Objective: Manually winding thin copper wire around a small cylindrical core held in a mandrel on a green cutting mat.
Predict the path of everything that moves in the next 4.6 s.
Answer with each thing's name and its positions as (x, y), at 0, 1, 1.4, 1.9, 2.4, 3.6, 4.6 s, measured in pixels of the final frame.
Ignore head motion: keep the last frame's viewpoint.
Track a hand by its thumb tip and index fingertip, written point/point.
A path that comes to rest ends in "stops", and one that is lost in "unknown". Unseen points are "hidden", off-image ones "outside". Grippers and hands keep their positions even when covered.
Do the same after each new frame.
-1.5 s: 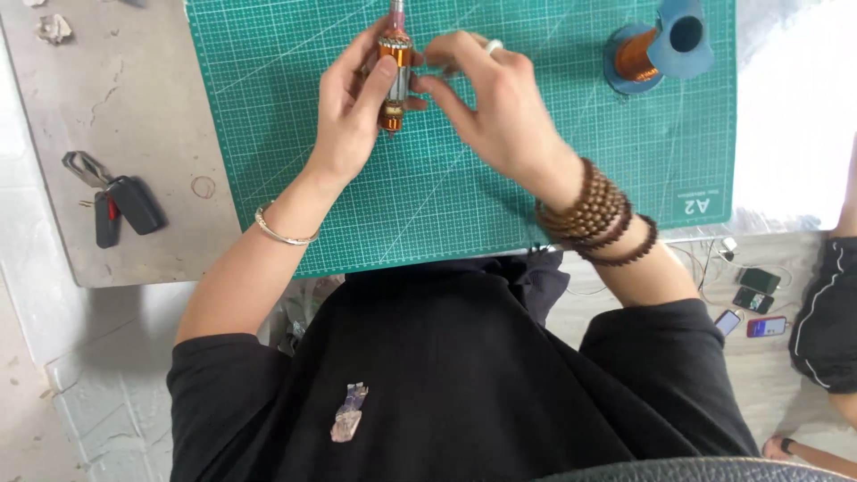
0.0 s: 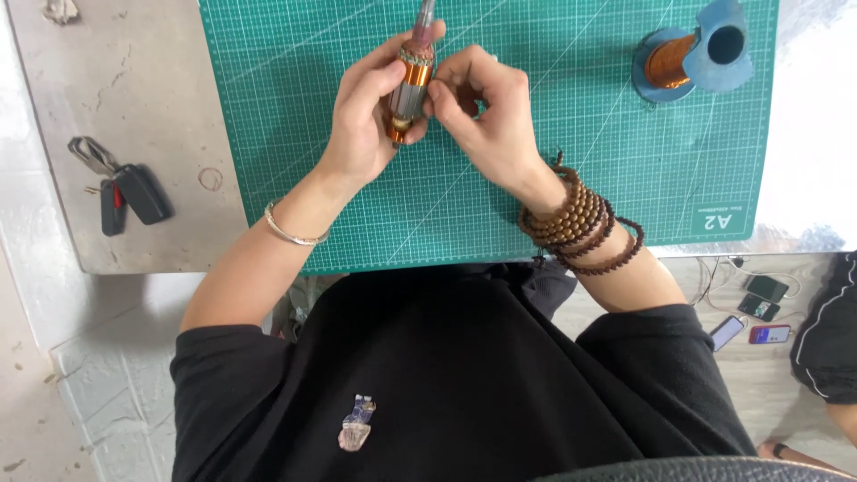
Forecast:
left hand: (404, 66)/(441, 33) (407, 64)/(441, 37) (408, 65)/(438, 33) (413, 85)/(436, 46) (414, 71)/(448, 52) (417, 74)/(443, 52) (414, 84)/(440, 44)

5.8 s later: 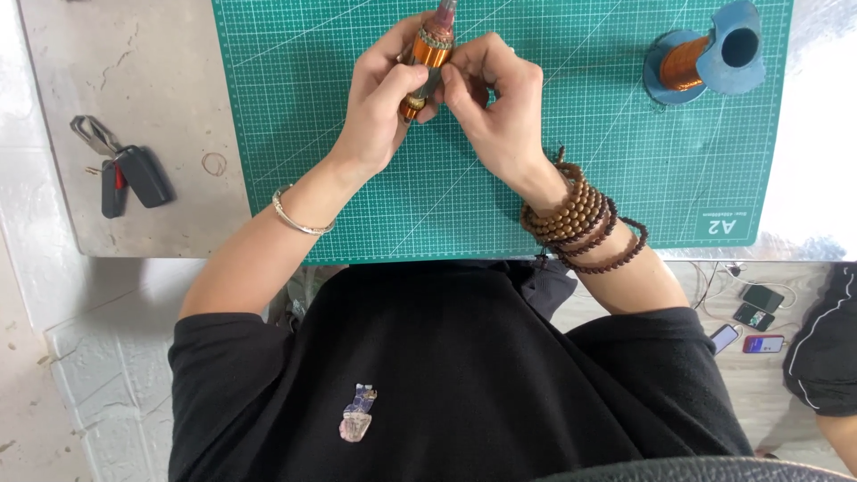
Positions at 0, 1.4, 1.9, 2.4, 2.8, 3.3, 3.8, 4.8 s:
left hand: (428, 69)/(450, 24) (423, 68)/(446, 27) (420, 58)/(453, 26) (417, 44)/(449, 23) (418, 44)/(447, 20) (417, 43)/(447, 19) (417, 42)/(446, 22) (433, 53)/(447, 7)
right hand: (444, 67)/(453, 82) (445, 71)/(450, 82) (448, 66)/(454, 79) (451, 61)/(457, 76) (449, 60)/(453, 74) (450, 61)/(455, 76) (450, 60)/(456, 78) (462, 65)/(471, 49)

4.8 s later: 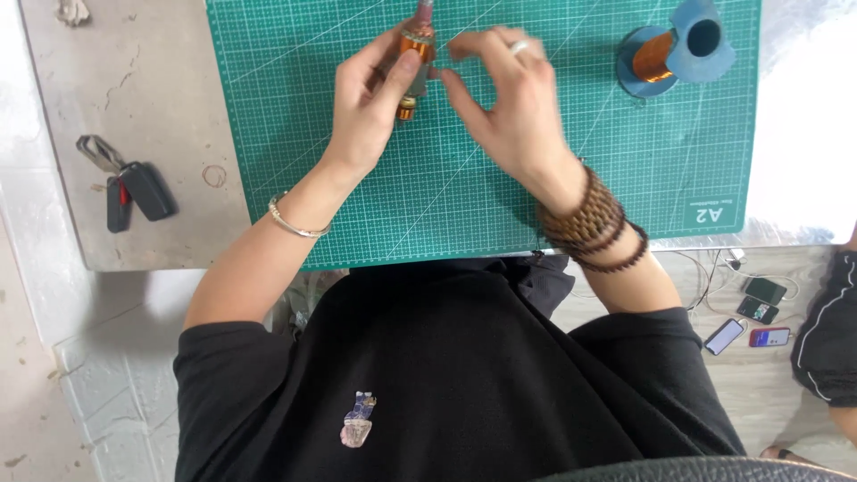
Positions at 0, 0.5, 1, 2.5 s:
copper-wound cylindrical core on mandrel: (414, 64) (413, 45) (410, 58) (407, 58)
left hand: (415, 57)/(427, 14) (414, 28)/(431, 22) (412, 52)/(428, 35) (406, 45)/(423, 26)

